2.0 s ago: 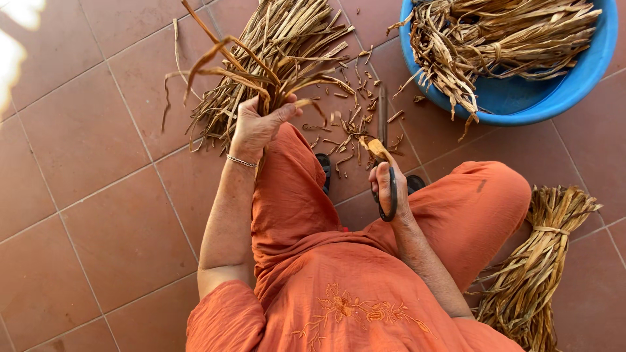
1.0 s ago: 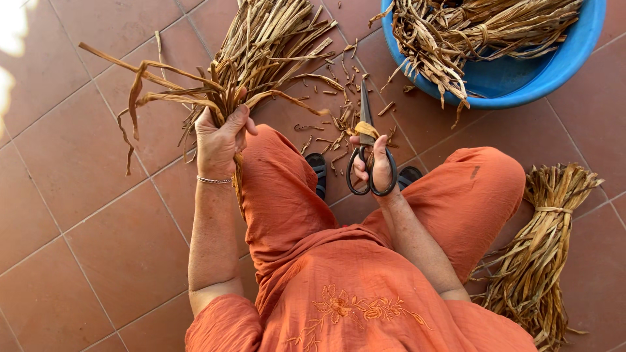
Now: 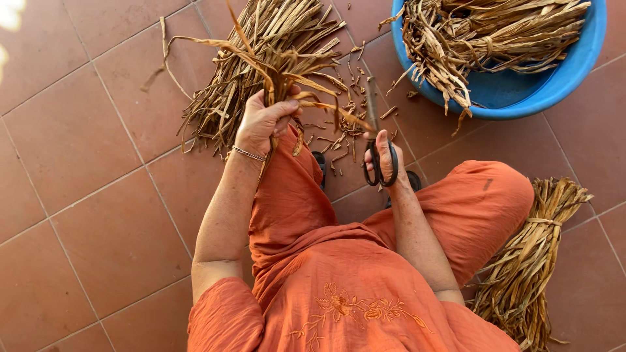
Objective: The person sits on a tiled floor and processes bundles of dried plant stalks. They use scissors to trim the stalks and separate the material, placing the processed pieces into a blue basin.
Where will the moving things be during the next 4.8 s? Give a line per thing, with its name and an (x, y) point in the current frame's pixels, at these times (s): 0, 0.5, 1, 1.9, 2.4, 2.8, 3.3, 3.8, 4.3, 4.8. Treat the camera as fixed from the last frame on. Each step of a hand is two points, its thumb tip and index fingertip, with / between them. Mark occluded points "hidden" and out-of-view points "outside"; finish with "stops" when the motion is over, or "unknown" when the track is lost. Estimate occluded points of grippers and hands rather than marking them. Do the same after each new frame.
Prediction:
black metal scissors: (376, 137) (387, 152) (378, 152) (370, 151) (372, 151) (354, 154) (329, 154) (357, 148) (361, 158) (369, 175)
small bunch of dried stalks: (277, 93) (235, 85) (233, 83) (209, 70) (133, 75) (183, 63) (193, 83) (190, 81) (229, 70) (283, 61)
left hand: (294, 102)/(295, 92) (244, 86)/(242, 74) (249, 75)/(250, 64) (224, 57)/(218, 45) (125, 44)/(112, 31) (196, 41)/(192, 29) (214, 77)/(210, 69) (209, 71)/(205, 58) (257, 66)/(254, 50) (312, 66)/(312, 46)
right hand: (384, 130)/(365, 137) (372, 135)/(386, 133) (364, 154)/(382, 154) (353, 157)/(381, 147) (355, 158)/(383, 146) (362, 155)/(346, 161) (348, 142)/(315, 157) (344, 141)/(355, 151) (348, 169)/(363, 157) (337, 94)/(335, 77)

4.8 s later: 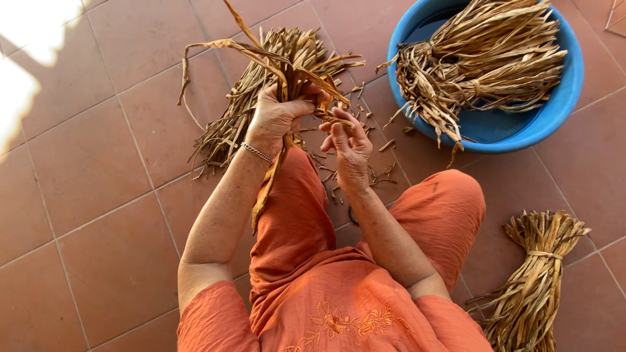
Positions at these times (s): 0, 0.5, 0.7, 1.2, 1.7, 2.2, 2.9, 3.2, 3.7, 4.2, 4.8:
small bunch of dried stalks: (289, 98) (258, 70) (259, 84) (255, 78) (278, 98) (363, 166) (374, 172) (381, 154) (401, 128) (402, 145) (396, 162)
left hand: (314, 102)/(314, 86) (275, 33)/(277, 24) (270, 25)/(278, 33) (224, 25)/(234, 36) (222, 71)/(242, 84) (261, 185)/(277, 188) (399, 201)/(433, 166) (408, 160)/(410, 117) (404, 141)/(405, 119) (398, 166)/(403, 139) (398, 180)/(400, 157)
right hand: (336, 127)/(335, 112) (449, 90)/(446, 90) (443, 63)/(437, 68) (365, 87)/(368, 98) (344, 89)/(312, 86) (434, 126)/(419, 115) (438, 140)/(417, 125) (428, 142)/(409, 125) (426, 139)/(406, 121) (447, 141)/(418, 109) (425, 138)/(406, 128)

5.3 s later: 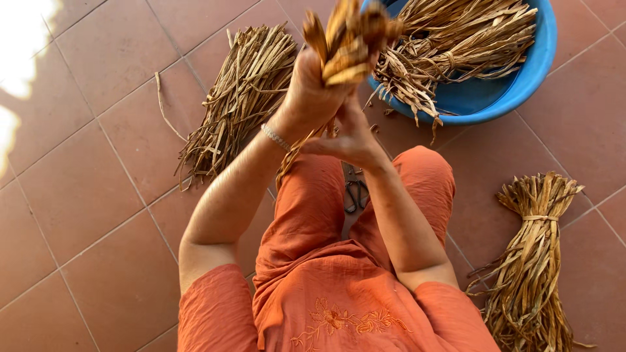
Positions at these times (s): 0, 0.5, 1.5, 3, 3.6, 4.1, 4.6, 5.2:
small bunch of dried stalks: (337, 64) (403, 42) (451, 222) (415, 163) stops
large loose pile of dried stalks: (238, 103) (238, 103) (238, 103) (243, 91) (245, 99) (230, 164) (221, 165) (221, 165)
left hand: (364, 70)/(366, 66) outside (476, 153)/(468, 145) (260, 122)/(220, 97) (252, 137)/(230, 104) (229, 209)/(208, 174) (272, 157)/(253, 130) (260, 139)/(258, 133)
right hand: (306, 146)/(328, 74) (446, 99)/(462, 85) (442, 249)/(452, 254) (436, 134)/(430, 129) (367, 152)/(364, 147) (304, 177)/(303, 179) (305, 160)/(305, 163) (293, 152)/(294, 152)

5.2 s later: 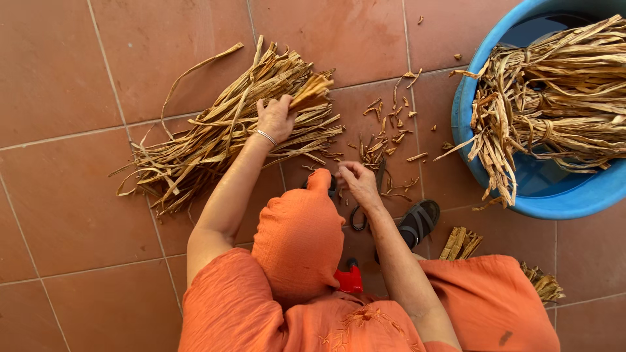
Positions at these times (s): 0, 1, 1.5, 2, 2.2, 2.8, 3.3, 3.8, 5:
small bunch of dried stalks: (298, 100) (333, 154) (338, 149) (405, 135) (446, 130) (585, 180) (521, 156) (469, 143) (329, 119)
left hand: (297, 110)/(296, 102) (265, 131)/(245, 102) (304, 108)/(308, 101) (379, 153)/(393, 103) (389, 161)/(403, 125) (290, 142)/(310, 101) (491, 168)/(512, 111) (455, 167)/(458, 148) (258, 22)/(285, 41)
right hand: (334, 157)/(333, 153) (358, 121)/(344, 128) (355, 120)/(346, 112) (434, 118)/(418, 117) (530, 113)/(498, 114) outside (528, 161)/(504, 145) (588, 217)/(610, 139) (395, 184)/(391, 178)

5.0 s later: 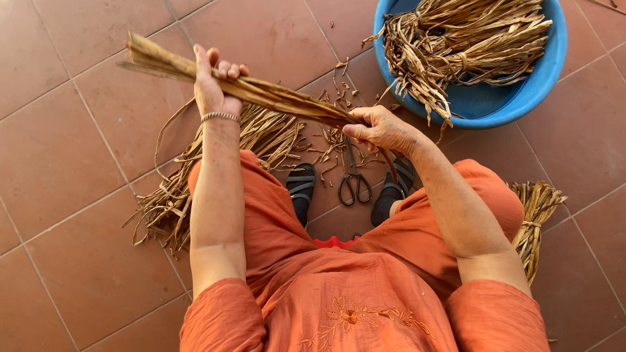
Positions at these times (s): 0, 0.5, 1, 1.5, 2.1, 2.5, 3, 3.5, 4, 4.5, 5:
black metal scissors: (352, 172) (352, 172) (352, 172) (350, 171) (352, 161) (353, 158) (347, 162) (361, 150) (366, 149) (385, 146) (381, 150)
small bunch of dried stalks: (269, 96) (338, 142) (333, 141) (307, 126) (298, 120) (290, 119) (306, 120) (316, 120) (317, 126) (314, 125) (318, 135)
left hand: (192, 43)/(216, 51) (320, 148)/(312, 139) (332, 156)/(334, 141) (308, 129)/(319, 134) (307, 126)/(307, 124) (302, 124)/(303, 124) (316, 132)/(317, 131) (309, 126)/(319, 141) (313, 130)/(322, 145) (313, 136)/(315, 141) (315, 144)/(313, 148)
right hand: (343, 130)/(340, 130) (353, 143)/(351, 141) (348, 129)/(349, 116) (342, 182)/(352, 172) (338, 161)/(359, 153) (353, 155)/(341, 156) (351, 164)/(337, 167) (366, 153)/(352, 143) (374, 149)/(353, 151) (378, 157)/(386, 137) (382, 156)/(380, 146)

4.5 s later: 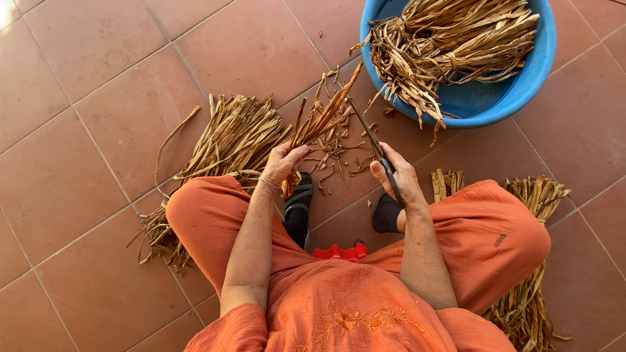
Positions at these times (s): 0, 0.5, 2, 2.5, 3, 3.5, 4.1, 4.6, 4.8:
black metal scissors: (379, 152) (375, 156) (378, 162) (356, 170) (349, 174) (343, 179) (369, 174) (369, 174) hidden
small bunch of dried stalks: (307, 135) (312, 145) (306, 145) (313, 151) (286, 135) (276, 112) (342, 98) (565, 169) (498, 206)
left hand: (307, 146)/(310, 150) (309, 154)/(308, 158) (307, 147)/(308, 155) (317, 154)/(316, 155) (296, 141)/(300, 143) (284, 122)/(288, 125) (337, 133)/(327, 92) (308, 107)/(310, 91) (311, 110)/(314, 98)
right hand: (371, 163)/(379, 142) (376, 162)/(375, 151) (368, 178)/(377, 153) (349, 171)/(351, 162) (337, 177)/(353, 168) (324, 187)/(334, 170) (325, 108)/(329, 101) (614, 198)/(602, 193) (526, 237)/(522, 232)

